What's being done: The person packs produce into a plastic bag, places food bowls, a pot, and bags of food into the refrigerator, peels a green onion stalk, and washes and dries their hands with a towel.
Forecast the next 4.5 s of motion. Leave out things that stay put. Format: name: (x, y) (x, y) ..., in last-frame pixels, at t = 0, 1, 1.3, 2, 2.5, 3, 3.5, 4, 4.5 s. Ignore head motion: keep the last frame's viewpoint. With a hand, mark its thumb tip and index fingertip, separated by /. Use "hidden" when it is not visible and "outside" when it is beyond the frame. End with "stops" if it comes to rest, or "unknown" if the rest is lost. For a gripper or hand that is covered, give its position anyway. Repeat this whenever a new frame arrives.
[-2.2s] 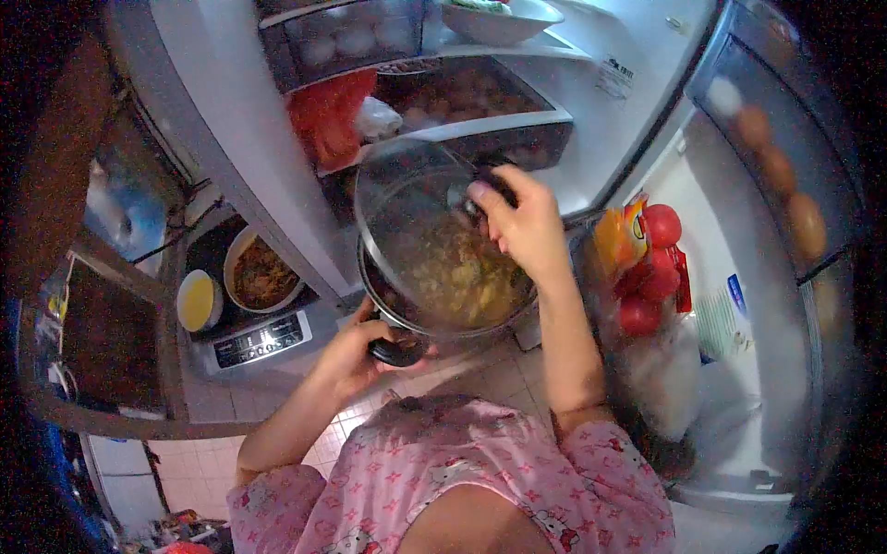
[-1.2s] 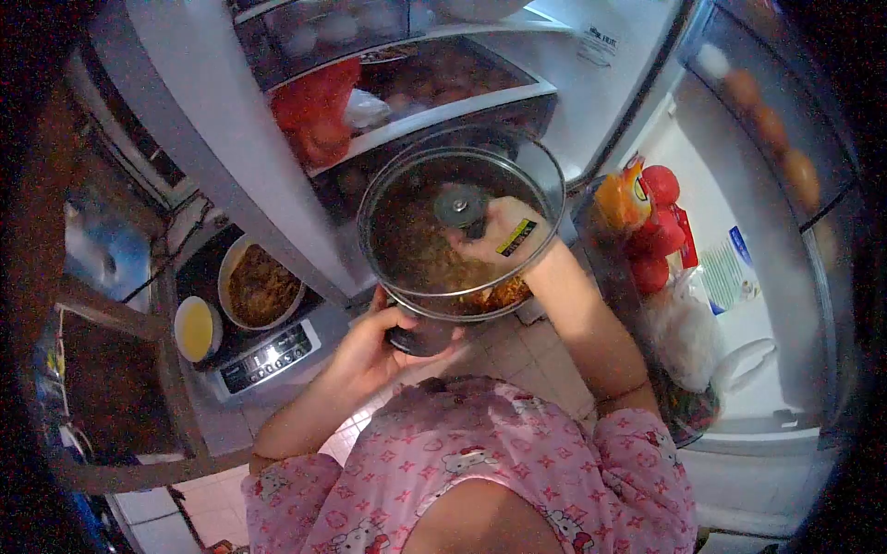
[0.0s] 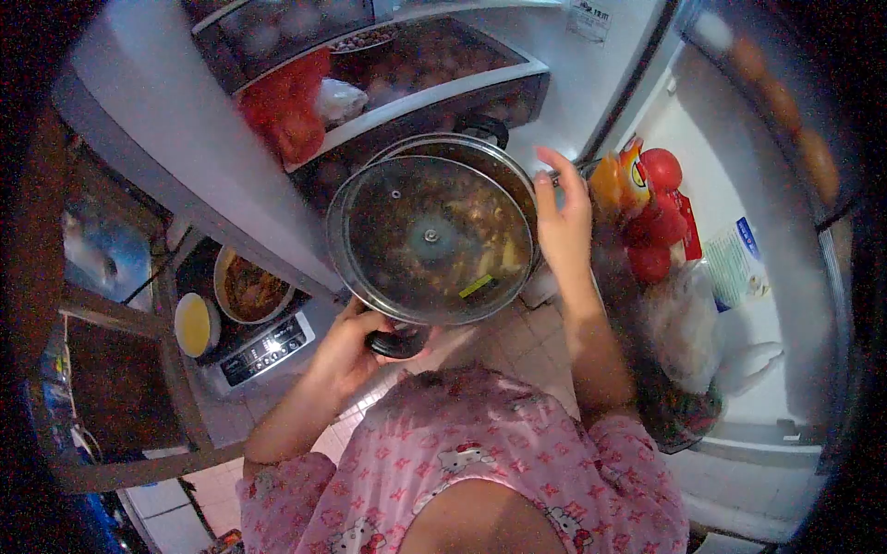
steel pot with black handles: (443, 229) (456, 218) (469, 175) (461, 62) (463, 39) (463, 36) (444, 37) (444, 39) (435, 34)
glass pot lid: (431, 240) (452, 215) (466, 166) (451, 33) (461, 15) (466, 15) (446, 20) (443, 28) hidden
black-and-white patterned dish: (364, 39) (364, 39) (364, 39) (364, 39) (364, 39) (349, 49) (332, 53) (335, 57) (328, 44)
left hand: (391, 326)/(392, 284) (414, 292)/(394, 266) (419, 253)/(391, 219) (420, 66)/(424, 61) (429, 51)/(416, 52) (326, 42)/(326, 41) (319, 48)/(320, 47) (342, 47)/(340, 47) (400, 185)/(409, 167)
right hand: (538, 176)/(544, 155) (529, 209)/(528, 164) (562, 159)/(551, 115) (543, 28)/(538, 21) (472, 44)/(519, 25) (453, 53)/(511, 30) (427, 44)/(487, 20) (428, 48)/(483, 25) (431, 47)/(445, 50)

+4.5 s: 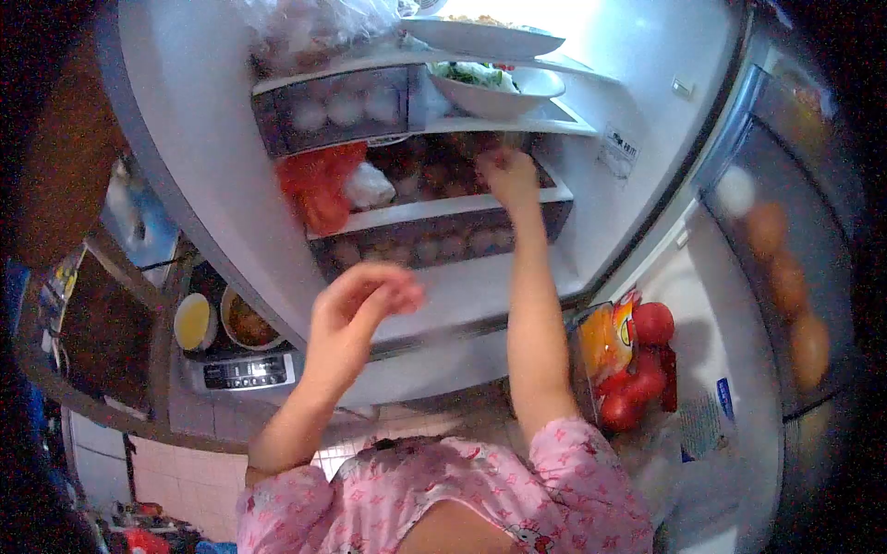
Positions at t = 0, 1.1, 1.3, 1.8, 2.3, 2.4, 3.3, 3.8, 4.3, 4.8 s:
blue-patterned plate of rice: (482, 36) (529, 58) (517, 68) (438, 223) (465, 215) (475, 218) (441, 201) (418, 186) (419, 194) (413, 188)
red plastic bag: (320, 184) (320, 184) (320, 184) (320, 184) (320, 184) (320, 184) (309, 177) stops
left hand: (389, 290)/(403, 277) (308, 312)/(324, 307) (302, 309)/(315, 297) (235, 250)/(245, 229) (389, 161)/(383, 159) (398, 161)/(385, 148) (397, 127)/(386, 128) (390, 126)/(384, 128) (391, 124)/(384, 127) (393, 133)/(385, 137)
right hand: (477, 158)/(490, 163) (597, 56)/(584, 64) (584, 66)/(566, 74) (525, 230)/(521, 224) (524, 238)/(515, 228) (534, 239)/(523, 228) (489, 211)/(479, 207) (455, 186)/(451, 182) (463, 200)/(454, 197) (455, 191)/(451, 190)

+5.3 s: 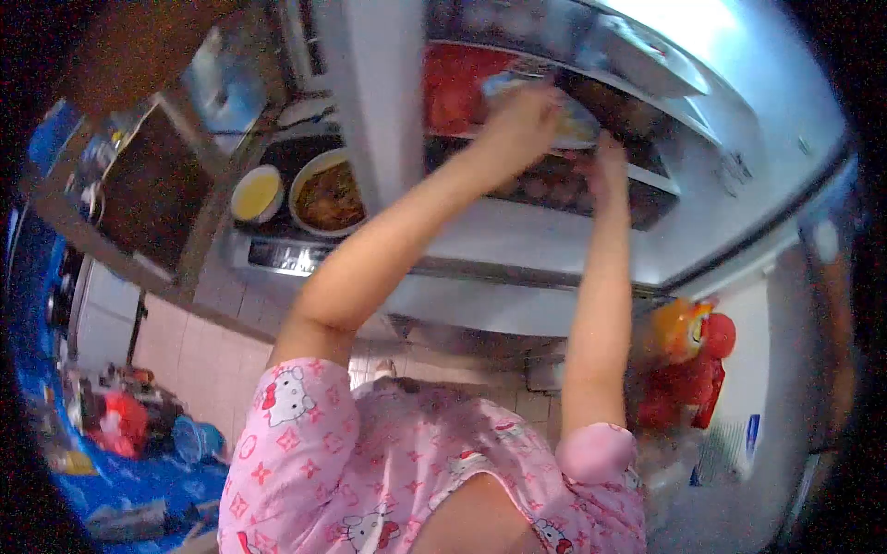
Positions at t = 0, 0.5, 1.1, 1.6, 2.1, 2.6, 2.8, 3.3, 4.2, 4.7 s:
blue-patterned plate of rice: (561, 118) (537, 109) stops
large white bowl of stew: (330, 194) (330, 194) (333, 188) (319, 215) (295, 296) (357, 345) (432, 333) (543, 297) (693, 84) (685, 24)
left hand: (555, 119)/(560, 101) (289, 227)/(288, 226) (315, 223)/(322, 219) (291, 244)/(297, 245) (249, 336)/(265, 331) (255, 378)/(280, 358) (295, 353)/(325, 332) (404, 276)/(432, 268) outside/(592, 8) outside
right hand: (607, 126)/(586, 125) (602, 153)/(587, 149) (553, 208)/(567, 190) (525, 231)/(520, 216) (404, 338)/(404, 290) (490, 364)/(472, 319) (583, 366)/(565, 318) (692, 376)/(675, 327) (817, 152)/(768, 115) (781, 73)/(734, 60)

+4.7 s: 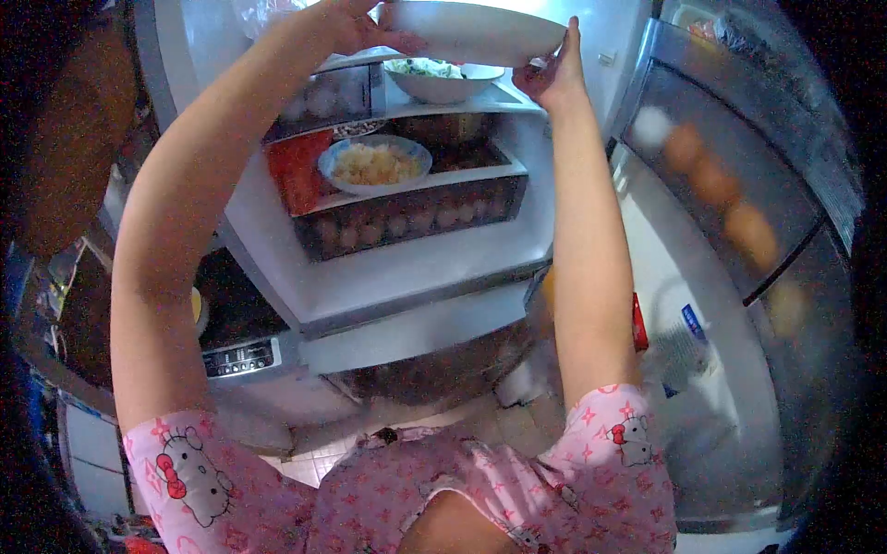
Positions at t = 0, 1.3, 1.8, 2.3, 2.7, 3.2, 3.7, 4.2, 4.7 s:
large white bowl of stew: (474, 32) (457, 20) (413, 18) stops
small white bowl of yellow custard: (200, 310) (200, 310) (200, 310) (188, 320) (186, 317) (177, 328) (165, 344) (219, 368) (302, 271)
left hand: outside/(404, 13) (371, 160)/(372, 116) (212, 324)/(214, 317) (177, 335)/(186, 332) (168, 333)/(178, 328) (155, 345)/(170, 341) (125, 344)/(149, 348) (147, 339)/(186, 342) (215, 222)/(263, 248)
right hand: (575, 21)/(533, 37) (457, 16)/(525, 7) (447, 6)/outside (412, 224)/(415, 208) (458, 237)/(458, 224) (451, 263)/(449, 246) (319, 346)/(308, 308) (305, 441)/(297, 293) (356, 326)/(386, 204)

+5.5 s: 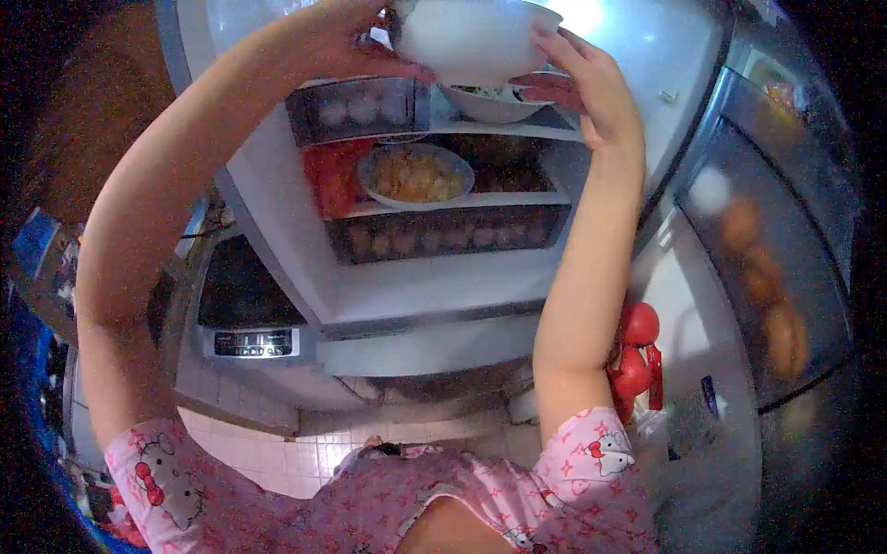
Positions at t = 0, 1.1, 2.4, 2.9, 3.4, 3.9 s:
small white bowl of yellow custard: (471, 39) (463, 32) outside outside hidden hidden
refrigerator door: (721, 367) (721, 367) (721, 367) (721, 367) (791, 315) (796, 374)
left hand: outside/(405, 30) (416, 19)/outside (473, 119)/(466, 71) (441, 218)/(433, 156) (470, 250)/(464, 155) (484, 305)/(467, 190)
right hand: (541, 33)/(529, 30) (502, 23)/(493, 27) (716, 149)/(708, 145) unknown

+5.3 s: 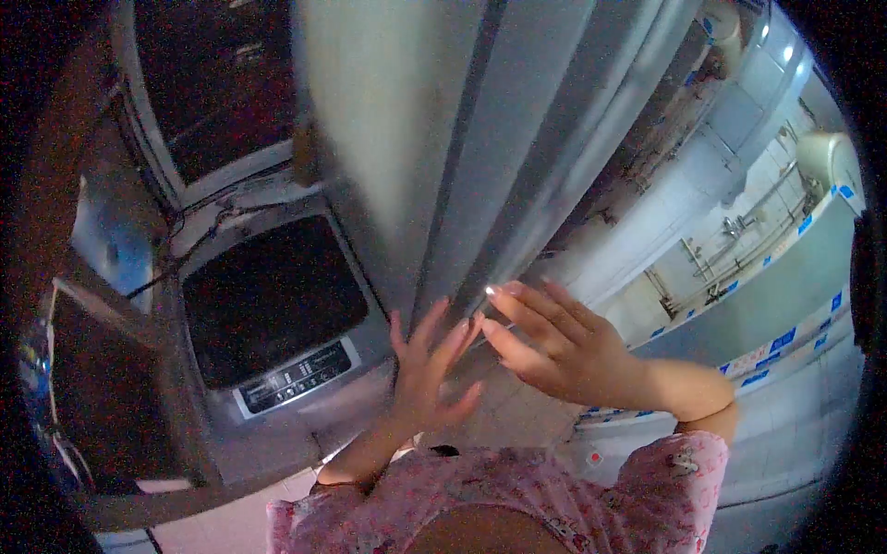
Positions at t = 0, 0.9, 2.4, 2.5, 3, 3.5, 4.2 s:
left hand: (494, 372)/(485, 318) outside unknown
right hand: (537, 361)/(520, 330) outside unknown

